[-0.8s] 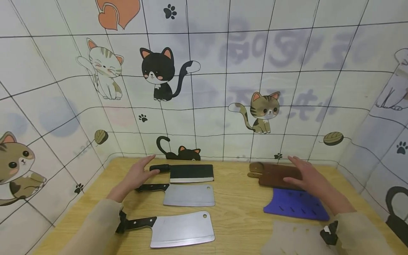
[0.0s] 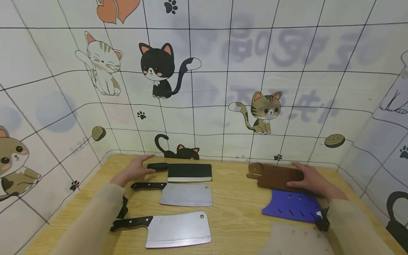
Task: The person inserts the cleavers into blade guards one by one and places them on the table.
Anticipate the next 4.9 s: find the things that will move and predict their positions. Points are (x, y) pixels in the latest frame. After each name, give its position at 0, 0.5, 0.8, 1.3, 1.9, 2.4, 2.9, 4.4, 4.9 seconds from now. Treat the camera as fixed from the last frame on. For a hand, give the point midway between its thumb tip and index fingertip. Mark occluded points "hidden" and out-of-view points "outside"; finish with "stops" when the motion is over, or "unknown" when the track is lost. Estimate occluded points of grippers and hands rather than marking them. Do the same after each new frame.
black-bladed cleaver: (183, 171) (183, 171) (183, 171) (183, 172) (183, 172) (183, 171) (182, 169) (198, 170) (202, 170)
brown leather sheath: (278, 177) (277, 176) (277, 176) (277, 175) (276, 176) (275, 176) (275, 175) (259, 175) (257, 175)
left hand: (157, 163) (162, 164) (162, 166) (165, 169) (166, 170) (166, 168) (164, 166) (179, 164) (183, 165)
right hand: (292, 174) (287, 176) (287, 177) (289, 178) (288, 180) (287, 180) (286, 181) (268, 177) (266, 177)

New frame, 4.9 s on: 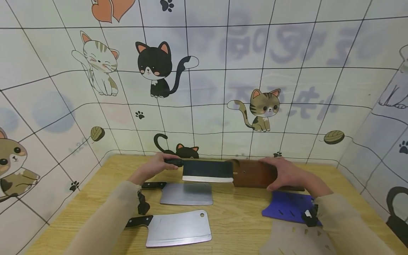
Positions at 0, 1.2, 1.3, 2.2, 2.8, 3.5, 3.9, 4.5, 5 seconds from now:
black-bladed cleaver: (201, 169) (208, 170) (208, 170) (212, 166) (212, 164) (210, 164) (210, 166) (203, 167) (203, 167)
brown leather sheath: (256, 174) (247, 173) (246, 173) (241, 171) (237, 169) (230, 170) (231, 171) (236, 179) (236, 179)
left hand: (182, 164) (194, 165) (195, 165) (204, 163) (206, 162) (210, 164) (209, 166) (179, 164) (150, 179)
right hand: (265, 175) (256, 173) (255, 173) (246, 171) (243, 169) (239, 172) (239, 173) (264, 180) (292, 202)

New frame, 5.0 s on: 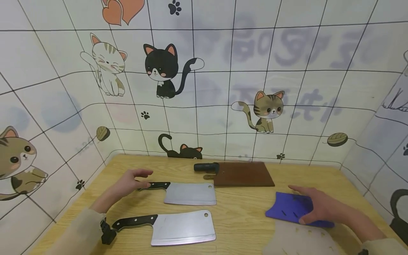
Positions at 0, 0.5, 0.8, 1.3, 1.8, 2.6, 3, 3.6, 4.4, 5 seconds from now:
smaller steel cleaver with black handle: (181, 193) (181, 193) (181, 196) (180, 200) (181, 202) (202, 183) (204, 182) (208, 183) (204, 193) (206, 193)
blue plastic blade guard: (295, 208) (298, 211) (298, 211) (297, 209) (299, 208) (265, 203) (259, 203) (261, 197) stops
left hand: (155, 179) (154, 187) (155, 188) (152, 192) (156, 192) (177, 179) (180, 179) (182, 181) (180, 186) (182, 185)
right hand: (296, 203) (300, 207) (301, 207) (300, 206) (300, 206) (273, 197) (267, 199) (267, 194) (270, 193) (271, 195)

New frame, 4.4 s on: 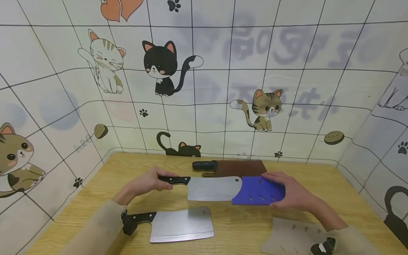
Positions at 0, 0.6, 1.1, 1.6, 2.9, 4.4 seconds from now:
smaller steel cleaver with black handle: (205, 188) (206, 189) (210, 194) (214, 191) (221, 194) (222, 191)
blue plastic blade guard: (261, 191) (262, 192) (265, 196) (266, 193) (259, 196) (250, 195)
left hand: (179, 184) (181, 183) (185, 186) (189, 184) (197, 187) (203, 187)
right hand: (268, 191) (269, 192) (269, 196) (271, 194) (266, 196) (256, 194)

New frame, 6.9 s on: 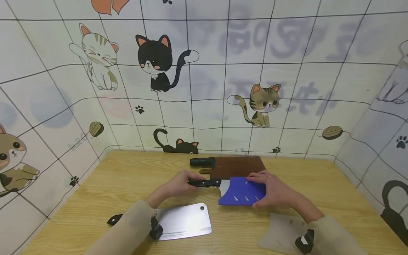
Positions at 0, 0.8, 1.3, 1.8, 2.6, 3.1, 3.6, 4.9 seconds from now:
blue plastic blade guard: (246, 192) (245, 198) (250, 201) stops
larger steel cleaver with black handle: (173, 222) (173, 222) (173, 222) (173, 222) (169, 223) (175, 224) (180, 214) (198, 192)
translucent white blade guard: (287, 233) (287, 233) (287, 233) (287, 233) (297, 242) (294, 241) (289, 228) (259, 214)
left hand: (205, 186) (199, 190) (181, 185) (142, 210) (134, 223) (139, 221) (147, 211) (166, 194)
right hand: (252, 193) (249, 199) (268, 191) (292, 210) (300, 236) (298, 234) (292, 223) (267, 210)

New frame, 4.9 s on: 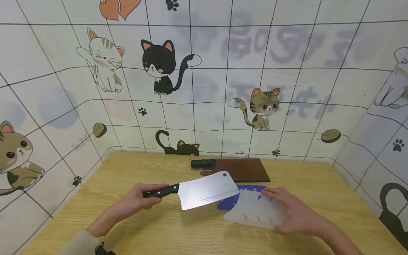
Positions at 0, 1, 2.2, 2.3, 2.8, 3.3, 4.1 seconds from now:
larger steel cleaver with black handle: (199, 192) (200, 204) (204, 218) (206, 212) (209, 216) (215, 210) (220, 206)
translucent white blade guard: (259, 209) (262, 209) (256, 223) (254, 216) (254, 219) (255, 213) (249, 213)
left hand: (167, 194) (165, 202) (175, 205) (177, 203) (179, 205) (188, 204) (204, 205)
right hand: (267, 210) (270, 210) (265, 221) (264, 217) (264, 217) (264, 214) (258, 214)

